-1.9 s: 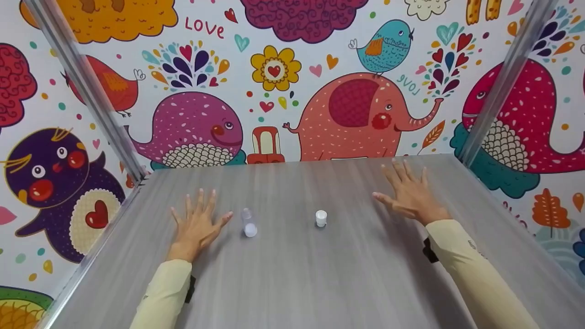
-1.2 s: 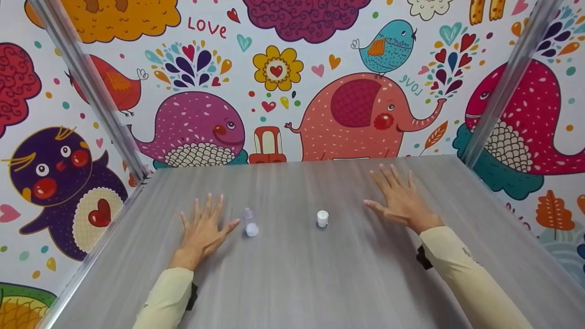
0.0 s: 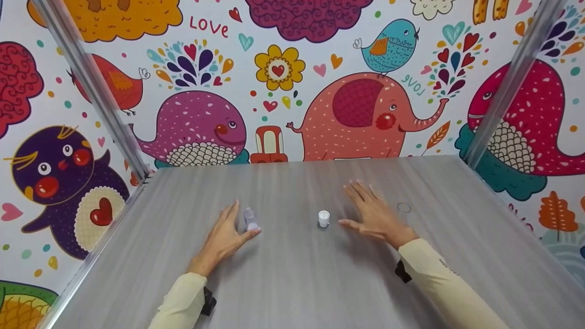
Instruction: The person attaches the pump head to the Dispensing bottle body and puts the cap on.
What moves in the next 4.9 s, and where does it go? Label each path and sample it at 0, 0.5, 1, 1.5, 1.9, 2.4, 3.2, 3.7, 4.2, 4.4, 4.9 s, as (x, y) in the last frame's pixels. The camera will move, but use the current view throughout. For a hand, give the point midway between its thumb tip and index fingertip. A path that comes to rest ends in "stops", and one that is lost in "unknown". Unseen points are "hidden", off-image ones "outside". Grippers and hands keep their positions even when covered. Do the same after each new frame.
white pump head: (324, 218) (324, 218) (324, 218) (324, 218) (324, 218) (324, 217) (324, 217) (322, 215) (317, 213) (316, 213) (312, 210)
right hand: (342, 209) (333, 216) (324, 220) (323, 220) (321, 223) (322, 223) (322, 223) (319, 222) (314, 219) (314, 218) (310, 217)

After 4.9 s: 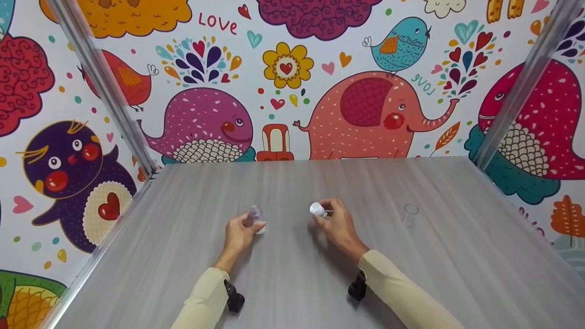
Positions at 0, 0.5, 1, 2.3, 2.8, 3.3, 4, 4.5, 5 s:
white pump head: (318, 209) (313, 208) (307, 207) (295, 203) (284, 201) (280, 201) (269, 201) (264, 203) (261, 199)
right hand: (316, 216) (311, 215) (304, 213) (291, 209) (280, 207) (275, 207) (267, 207) (263, 208) (260, 203)

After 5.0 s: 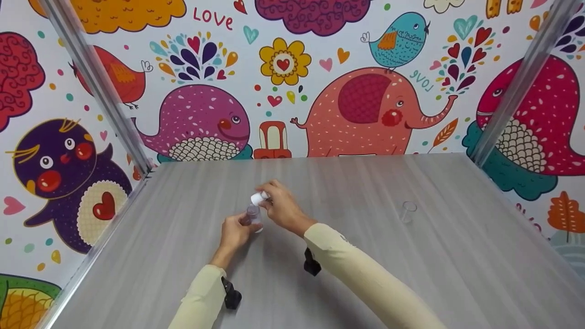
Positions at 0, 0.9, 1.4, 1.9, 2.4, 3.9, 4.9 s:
right hand: (257, 202) (249, 206) stops

